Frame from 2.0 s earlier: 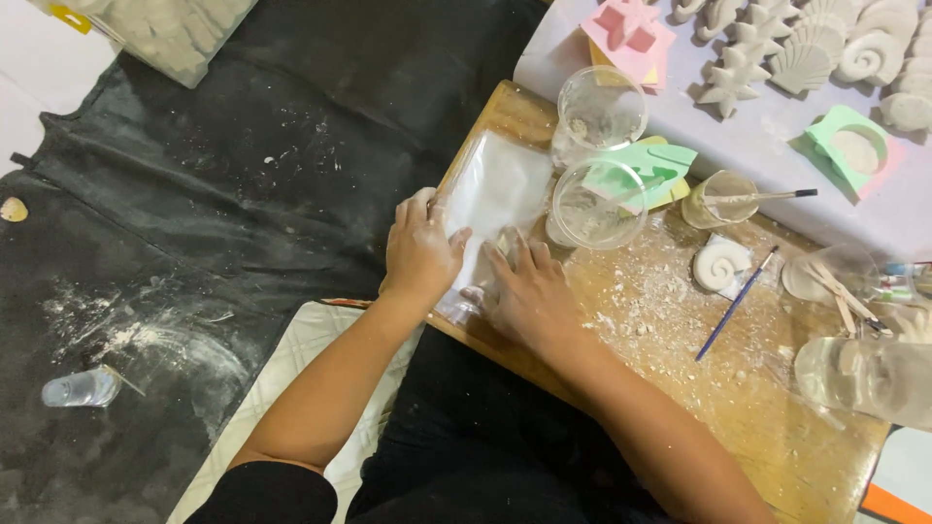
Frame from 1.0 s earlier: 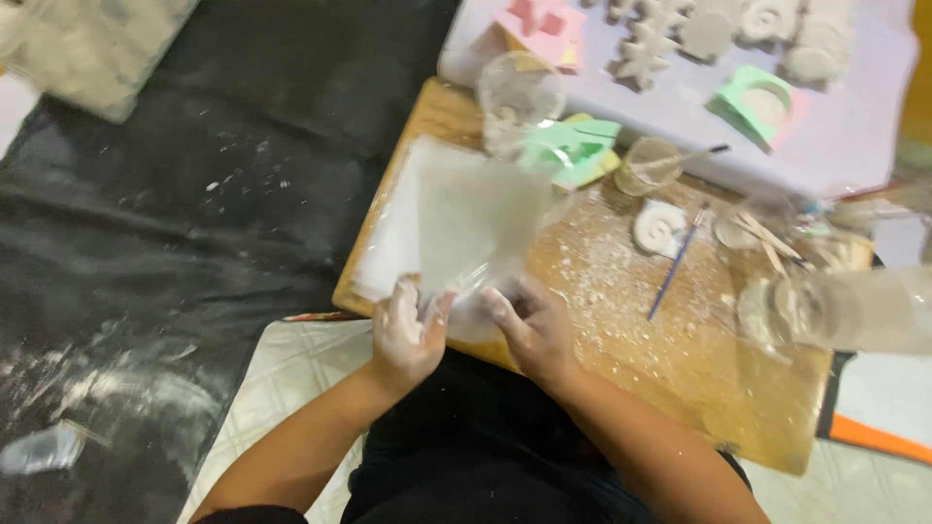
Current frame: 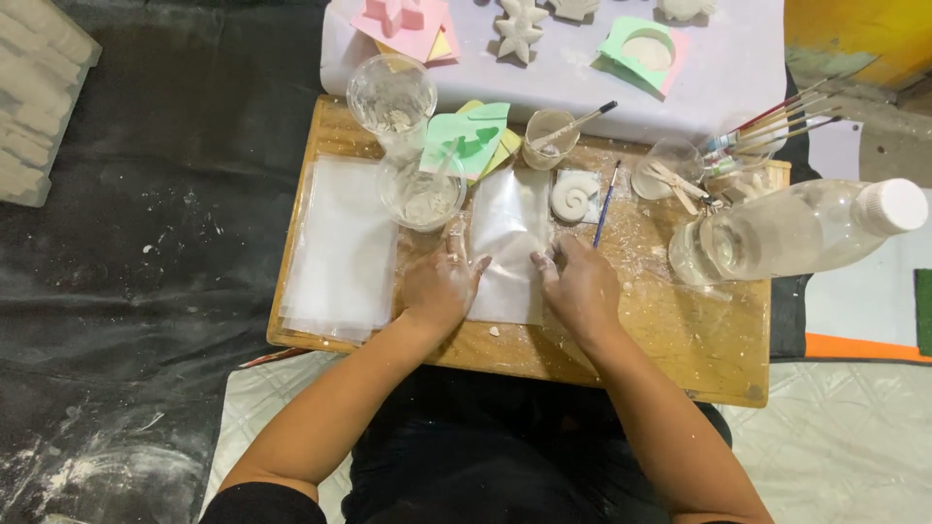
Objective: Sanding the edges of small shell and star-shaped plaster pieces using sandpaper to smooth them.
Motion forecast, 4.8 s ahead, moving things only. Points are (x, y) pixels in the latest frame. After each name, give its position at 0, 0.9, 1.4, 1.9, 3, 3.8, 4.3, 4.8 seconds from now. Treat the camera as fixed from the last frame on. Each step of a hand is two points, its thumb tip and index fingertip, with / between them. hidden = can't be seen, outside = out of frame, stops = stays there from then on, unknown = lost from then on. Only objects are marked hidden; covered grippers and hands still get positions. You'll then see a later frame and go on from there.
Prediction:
clear plastic bag: (510, 245) (526, 267) (577, 208) (593, 228) (563, 237) (557, 231) (552, 238) (544, 245)
left hand: (488, 262)/(455, 232) (483, 265)/(490, 245) (540, 257)/(538, 212) (577, 231)/(565, 226) (573, 222)/(562, 217) (557, 243)/(547, 229) (550, 237)/(538, 231) (547, 242)/(532, 229)
right hand: (535, 265)/(549, 268) (579, 261)/(573, 266) (605, 234)/(602, 222) (686, 241)/(686, 213) (597, 188)/(600, 182) (578, 209)/(571, 198) (586, 198)/(590, 173) (586, 208)/(589, 179)

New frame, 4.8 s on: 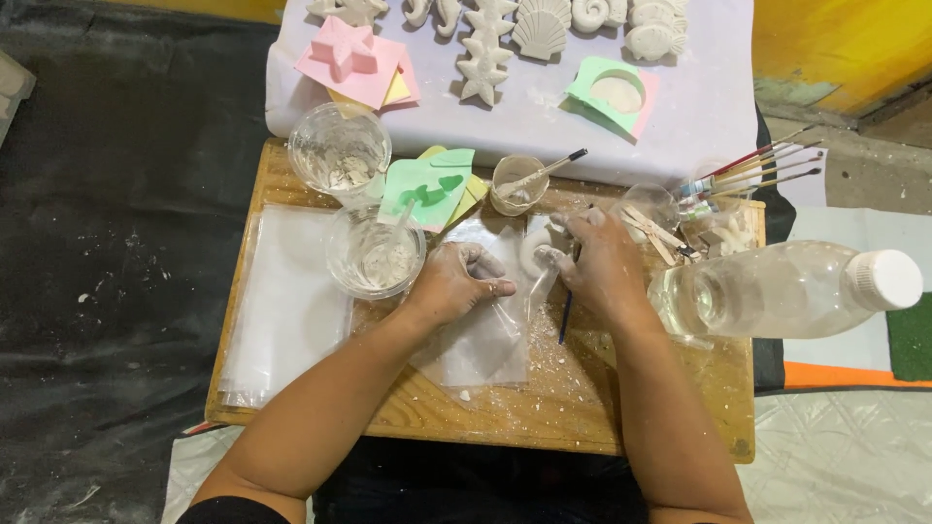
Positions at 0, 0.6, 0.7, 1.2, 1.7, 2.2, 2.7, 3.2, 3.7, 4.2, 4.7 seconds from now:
spiral shell plaster piece: (543, 246) (549, 257) (557, 255) (572, 245) (582, 239) (570, 245) (567, 249) (569, 240) (528, 247) (516, 238) (516, 244)
clear plastic bag: (513, 298) (519, 300) (520, 300) (525, 295) (526, 295) (504, 296) (475, 330) (504, 341) (518, 326) (512, 316) (497, 316)
blue paintbrush: (568, 298) (568, 298) (568, 298) (568, 298) (568, 298) (568, 298) (568, 298) (568, 298) (568, 298) (587, 266) (615, 279)
left hand: (515, 297)/(499, 279) (512, 303)/(496, 284) (518, 302)/(501, 281) (525, 303)/(508, 280) (526, 306)/(510, 288) (494, 247)/(485, 275) (478, 267)/(532, 291) (537, 308)/(520, 287) (531, 277)/(517, 290) (528, 253)/(504, 271) (514, 262)/(501, 265)
right hand: (557, 258)/(559, 225) (558, 263)/(564, 238) (568, 248)/(579, 234) (596, 222)/(605, 219) (607, 218)/(617, 218) (591, 223)/(600, 221) (590, 227)/(596, 222) (605, 234)/(601, 216) (585, 234)/(584, 221) (583, 286)/(596, 299) (620, 282)/(605, 268)

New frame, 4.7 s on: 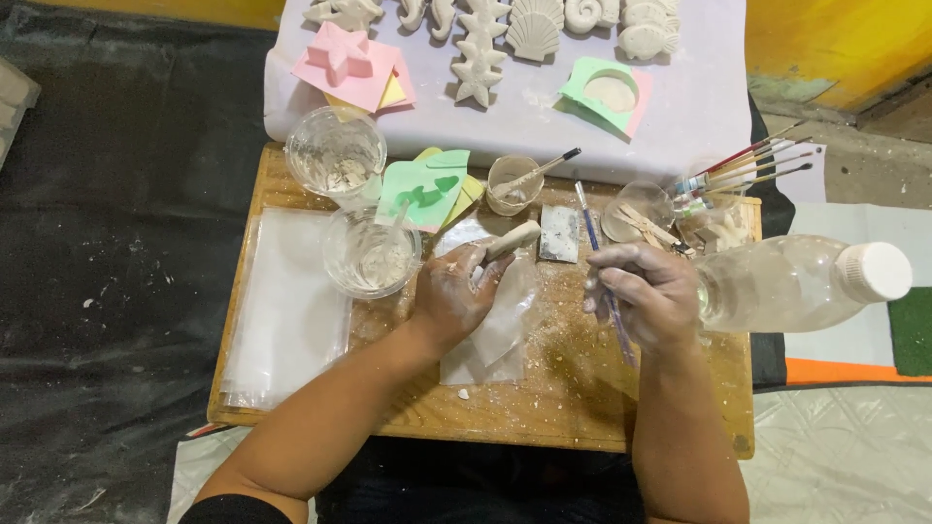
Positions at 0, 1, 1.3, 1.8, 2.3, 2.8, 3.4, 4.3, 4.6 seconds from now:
spiral shell plaster piece: (511, 242) (514, 243) (518, 240) (519, 235) (520, 237) (519, 236) (517, 239) (509, 225) (536, 255)
clear plastic bag: (492, 313) (497, 311) (507, 317) (511, 318) (510, 316) (506, 317) (505, 316) (509, 313) (513, 331)
blue paintbrush: (604, 272) (652, 280) (662, 285) (630, 301) (612, 312) (599, 312) (599, 310) (577, 256) (586, 273)
left hand: (508, 259)/(495, 262) (509, 265)/(502, 259) (521, 261)/(510, 263) (524, 262)/(509, 280) (524, 260)/(503, 277) (520, 261)/(501, 275) (516, 260)/(496, 275) (501, 255)/(500, 276) (528, 280)/(522, 290)
right hand: (612, 276)/(597, 263) (642, 263)/(622, 271) (639, 261)/(618, 267) (601, 282)/(593, 303) (590, 298)/(578, 313) (563, 294)/(558, 305) (571, 296)/(567, 312) (578, 316)/(581, 251) (577, 257)/(561, 235)

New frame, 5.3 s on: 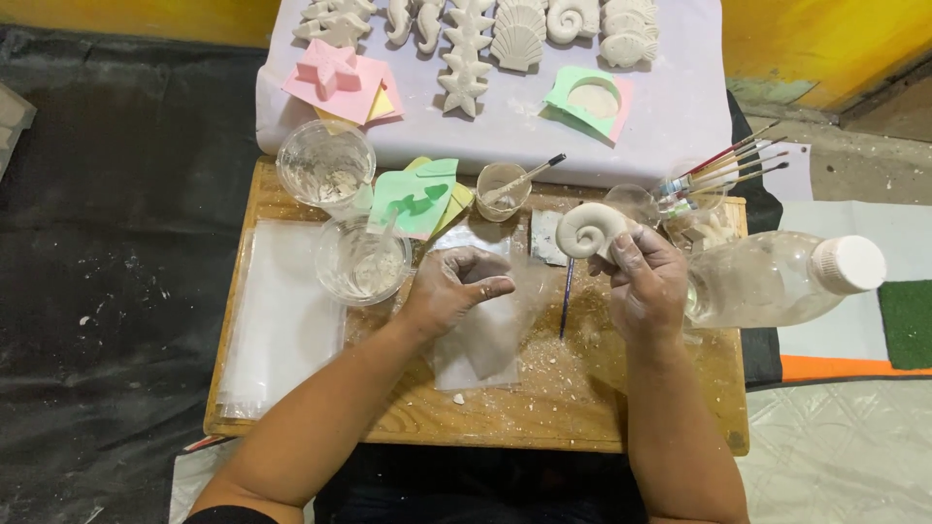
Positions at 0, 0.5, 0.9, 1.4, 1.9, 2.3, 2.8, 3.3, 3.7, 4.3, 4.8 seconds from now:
spiral shell plaster piece: (590, 231) (567, 247) (567, 245) (547, 266) (522, 291) (507, 293) (518, 285) (506, 289) (503, 282) (497, 273) (495, 274)
clear plastic bag: (492, 317) (491, 313) (490, 310) (499, 320) (499, 345) (491, 339) (514, 325) (516, 329) (512, 304) (509, 286) (508, 285)
left hand: (518, 288)/(509, 265) (511, 285)/(495, 262) (509, 283)/(491, 258) (516, 278)/(503, 269) (507, 271)/(500, 289) (494, 260)/(498, 276) (507, 289)/(505, 265) (494, 284)/(505, 287) (494, 281)/(486, 273) (484, 271)/(490, 277) (485, 272)/(489, 275)
right hand: (622, 230)/(609, 236) (594, 243)/(586, 242) (596, 243)/(587, 242) (563, 260)/(555, 258) (538, 271)/(543, 256) (538, 293)/(535, 273) (568, 251)/(566, 247) (574, 236)/(576, 224) (572, 240)/(574, 227) (562, 286)/(558, 226) (535, 307)/(532, 222)

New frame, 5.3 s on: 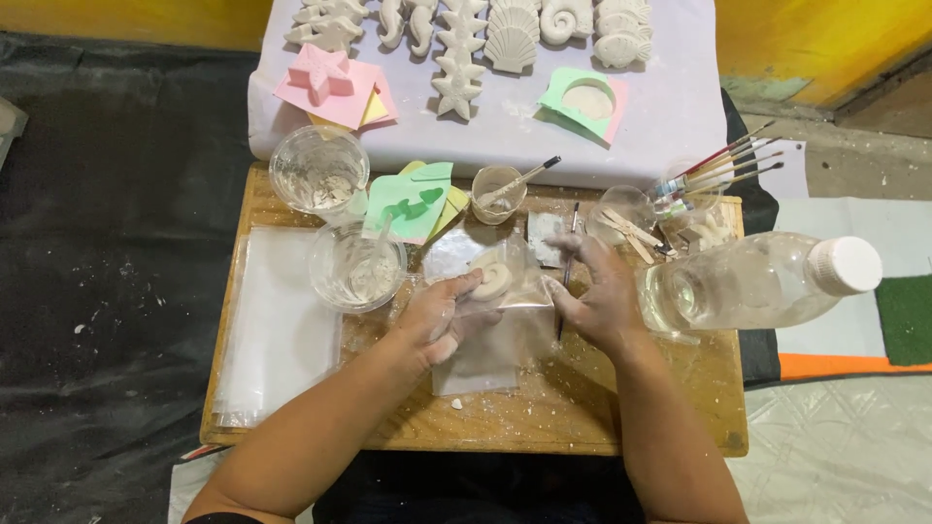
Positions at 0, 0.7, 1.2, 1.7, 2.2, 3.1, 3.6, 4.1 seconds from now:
spiral shell plaster piece: (489, 278) (512, 282) (527, 292) (513, 292) (519, 292) (504, 296) (503, 304) (502, 306)
clear plastic bag: (507, 298) (518, 316) (525, 324) (522, 303) (535, 273) (540, 243) (546, 258) (546, 261)
left hand: (479, 275)/(484, 279) (501, 299)/(499, 266) (521, 289)/(523, 290) (492, 282)/(506, 275) (526, 321)/(530, 271) (523, 299)/(516, 287) (515, 299)/(510, 285) (516, 305)/(511, 291)
right hand: (551, 281)/(549, 242) (550, 272)/(544, 247) (562, 259)/(558, 264) (550, 259)/(556, 261) (598, 241)/(586, 253) (576, 237)/(645, 176) (644, 175)/(672, 167) (660, 174)/(659, 189)

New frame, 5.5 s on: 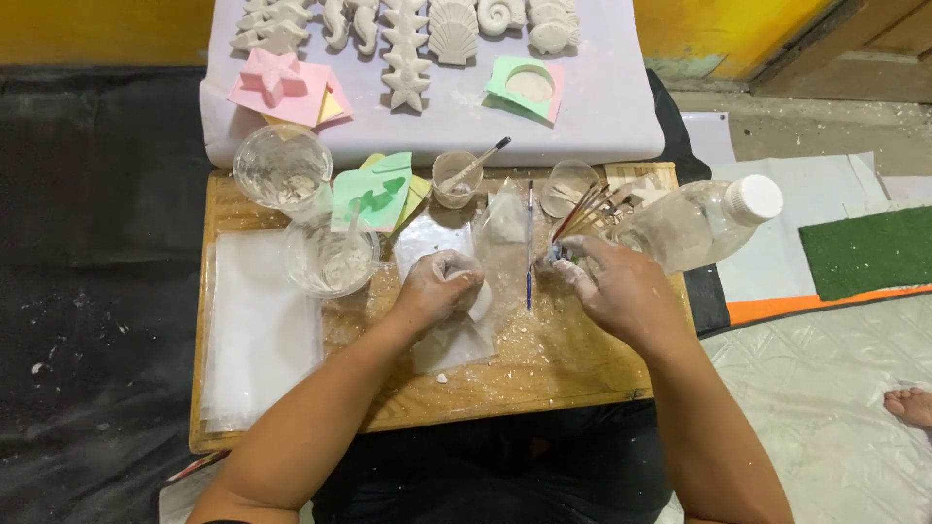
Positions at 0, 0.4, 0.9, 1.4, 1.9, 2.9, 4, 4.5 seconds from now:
spiral shell plaster piece: (469, 291) (462, 302) (458, 320) (442, 346) (442, 338) stops
clear plastic bag: (492, 262) (484, 283) (477, 298) (464, 326) (468, 308) (464, 309) stops
small blue paint pot: hidden hidden hidden hidden (540, 250) (512, 246) (516, 265) (505, 281)
left hand: (484, 289)/(483, 284) (476, 293)/(462, 287) (476, 283)/(461, 288) (481, 276)/(473, 276) (487, 280)/(481, 273) (488, 284)/(480, 277) (472, 258)/(477, 269) (460, 250)/(467, 264)
right hand: (571, 273)/(568, 247) (540, 278)/(556, 243) (548, 280)/(563, 249) (577, 252)/(584, 233) (540, 247)/(532, 228) (518, 250)/(525, 232) (524, 262)/(522, 244) (521, 274)/(510, 266)

